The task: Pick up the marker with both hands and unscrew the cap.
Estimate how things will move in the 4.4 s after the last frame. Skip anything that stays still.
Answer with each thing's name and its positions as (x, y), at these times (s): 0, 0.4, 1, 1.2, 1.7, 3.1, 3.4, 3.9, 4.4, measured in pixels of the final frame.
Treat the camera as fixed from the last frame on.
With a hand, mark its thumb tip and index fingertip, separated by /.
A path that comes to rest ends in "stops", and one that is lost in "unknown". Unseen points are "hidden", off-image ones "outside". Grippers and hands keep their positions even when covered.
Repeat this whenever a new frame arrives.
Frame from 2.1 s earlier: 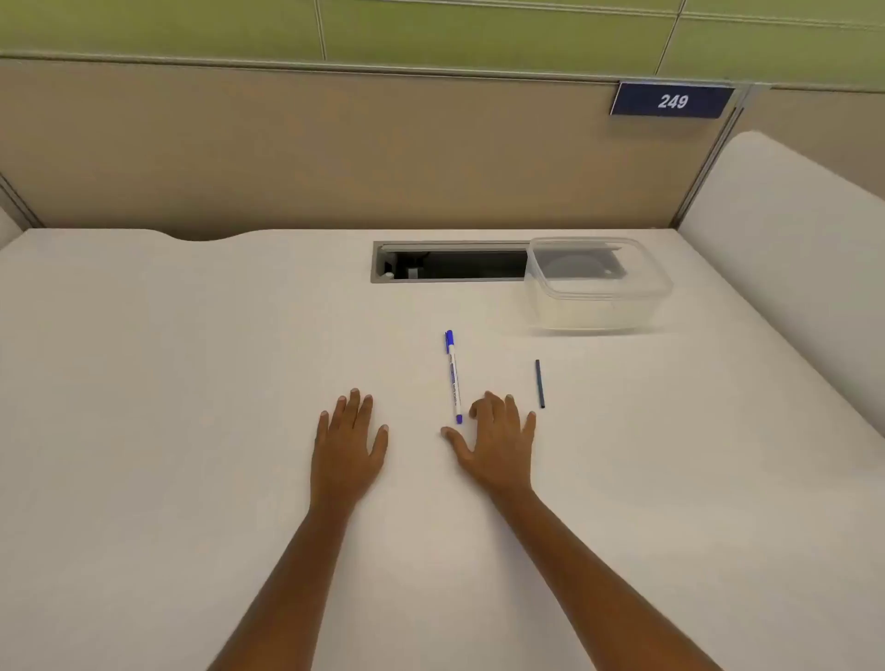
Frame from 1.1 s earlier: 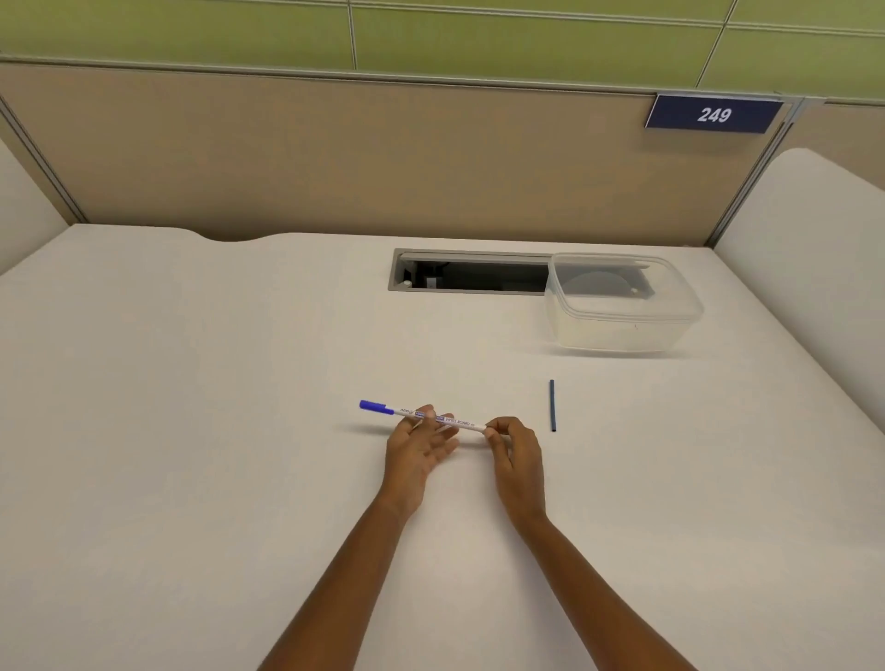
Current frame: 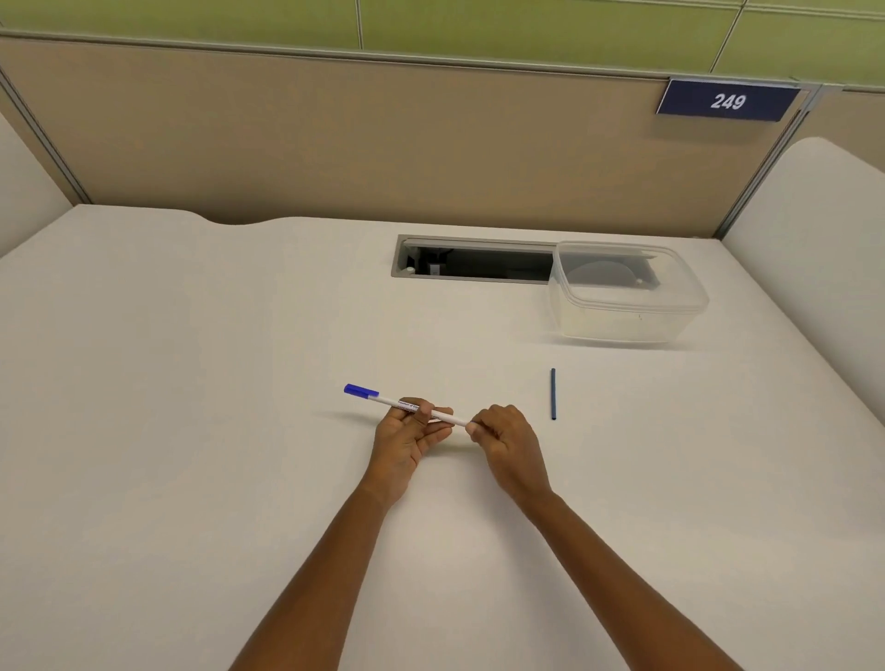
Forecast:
white marker with blue cap: (411, 407) (408, 404) (413, 376) (412, 362) (419, 357) stops
left hand: (425, 404)/(429, 408) (427, 402)/(429, 403) (433, 368)/(437, 371) (434, 357)/(441, 362) (442, 352)/(447, 356) (440, 349)/(445, 352) stops
right hand: (470, 424)/(468, 440) (468, 413)/(464, 434) (484, 392)/(491, 396) (483, 376)/(485, 391) (484, 371)/(479, 396) (495, 380)/(502, 380) (493, 369)/(493, 398) (479, 378)/(489, 373) (488, 359)/(495, 392)

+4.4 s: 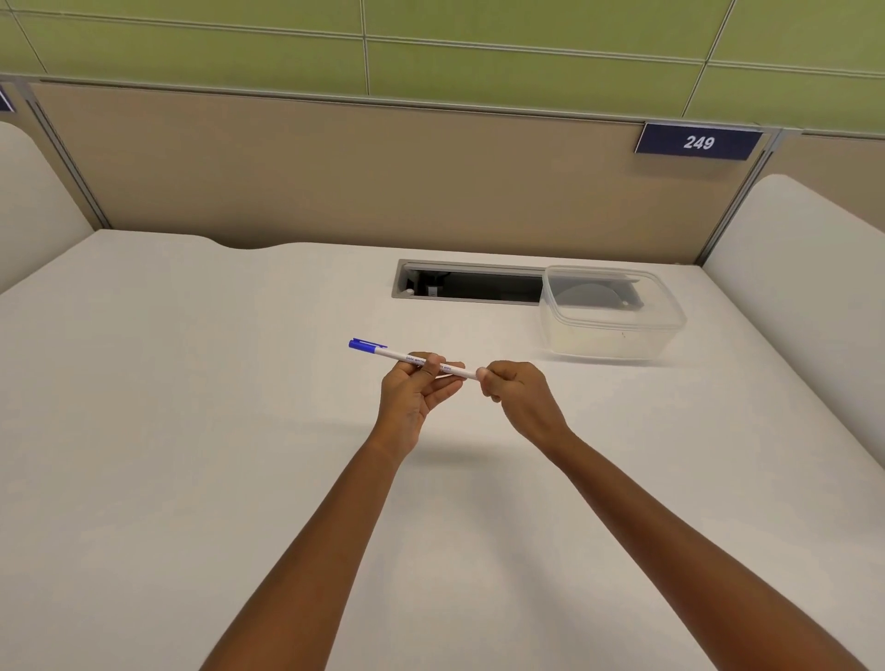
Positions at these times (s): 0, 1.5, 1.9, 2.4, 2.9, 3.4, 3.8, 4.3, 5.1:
right hand: (480, 368)/(486, 398) (482, 368)/(471, 403) (485, 395)/(487, 391) (486, 381)/(489, 402) (473, 385)/(480, 383) (487, 377)/(486, 407) (488, 372)/(481, 405) (489, 398)/(488, 397) (480, 369)/(473, 398)

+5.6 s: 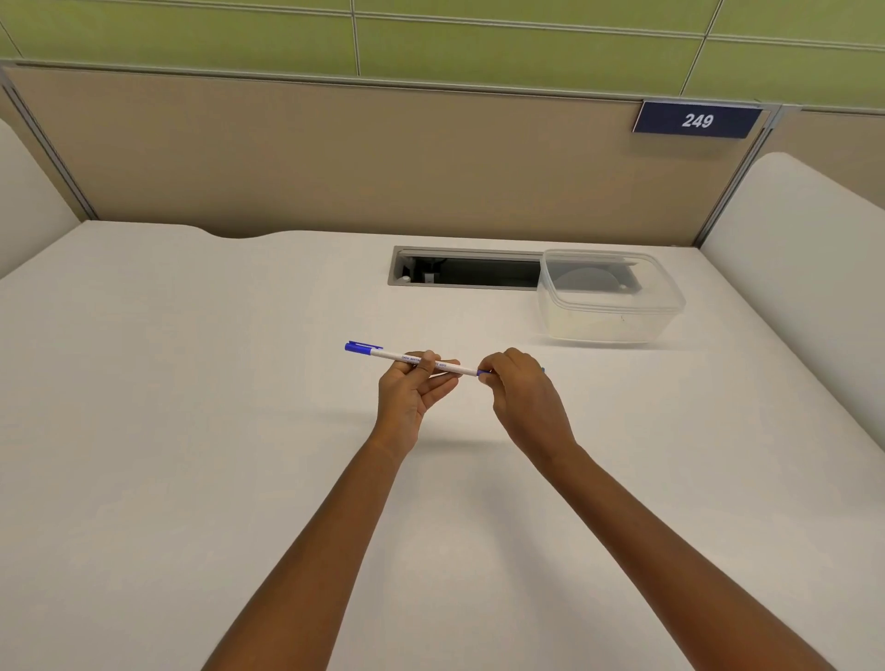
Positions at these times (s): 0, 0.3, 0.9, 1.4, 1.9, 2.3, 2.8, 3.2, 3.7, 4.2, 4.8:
right hand: (488, 368)/(484, 371) (496, 369)/(483, 391) (485, 380)/(488, 379) (487, 361)/(484, 395) (483, 377)/(484, 375) (493, 364)/(482, 387) (473, 382)/(480, 379) (482, 367)/(482, 401) (469, 383)/(476, 383) (486, 359)/(478, 397) (480, 373)/(481, 397)

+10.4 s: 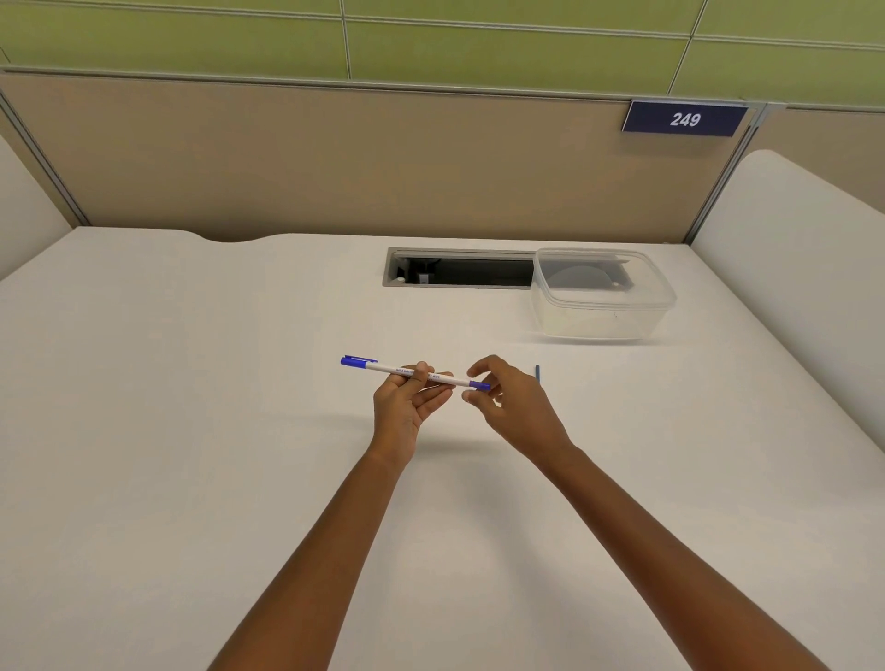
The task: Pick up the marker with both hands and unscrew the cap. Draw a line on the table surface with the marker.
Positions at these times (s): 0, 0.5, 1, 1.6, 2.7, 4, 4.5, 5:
white marker with blue cap: (407, 372) (405, 376) (403, 379) (402, 383) (402, 390) (426, 374) (487, 350) (468, 352)
small blue end cap: (480, 386) (473, 389) (480, 393) (480, 395) (503, 412) hidden hidden hidden
left hand: (424, 365)/(432, 368) (424, 369)/(431, 372) (422, 374)/(429, 377) (420, 377)/(426, 379) (421, 387)/(426, 389) (407, 385)/(409, 371) (397, 398)/(386, 367) (398, 397)/(385, 365)
right hand: (465, 389)/(468, 377) (479, 378)/(474, 390) (472, 392)/(475, 392) (478, 394)/(475, 400) (505, 414)/(510, 411) (448, 405)/(444, 388) (462, 377)/(453, 374) (450, 373)/(446, 370)

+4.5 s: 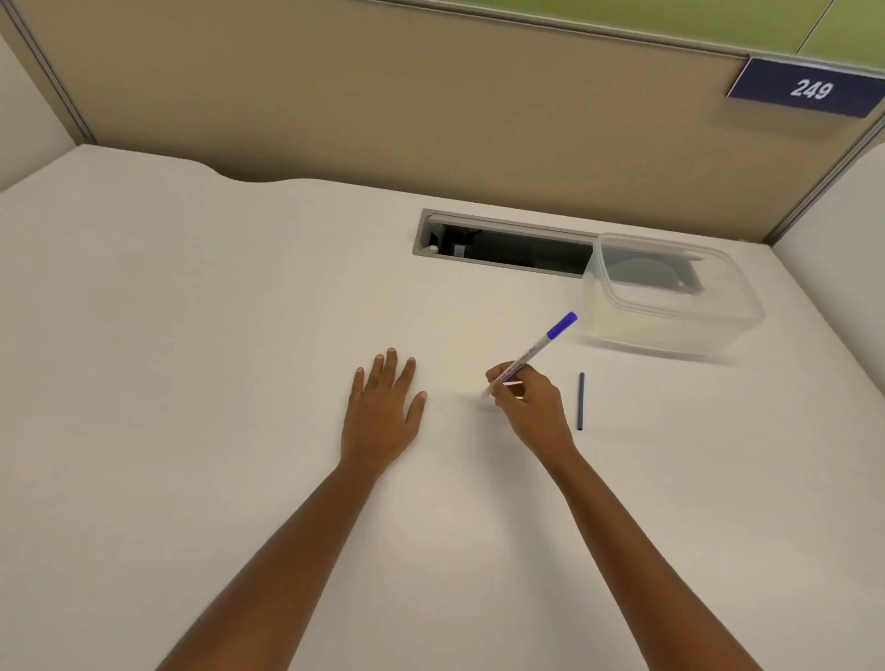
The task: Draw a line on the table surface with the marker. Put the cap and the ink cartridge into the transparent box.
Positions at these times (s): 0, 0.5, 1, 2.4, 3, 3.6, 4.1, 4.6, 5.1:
white marker with blue cap: (530, 354) (507, 354) (502, 373) (518, 374) (562, 303) (459, 393) (453, 393) stops
dark blue ink cartridge: hidden hidden hidden (464, 411) (499, 419) (499, 419) (499, 419) (499, 419) hidden
right hand: (496, 381)/(486, 377) (483, 376)/(478, 371) (494, 374)/(488, 368) (495, 375)/(493, 379) (536, 308)/(529, 313) (442, 401)/(456, 395) (438, 390)/(456, 382) (435, 382)/(453, 376) (454, 370)/(461, 364)

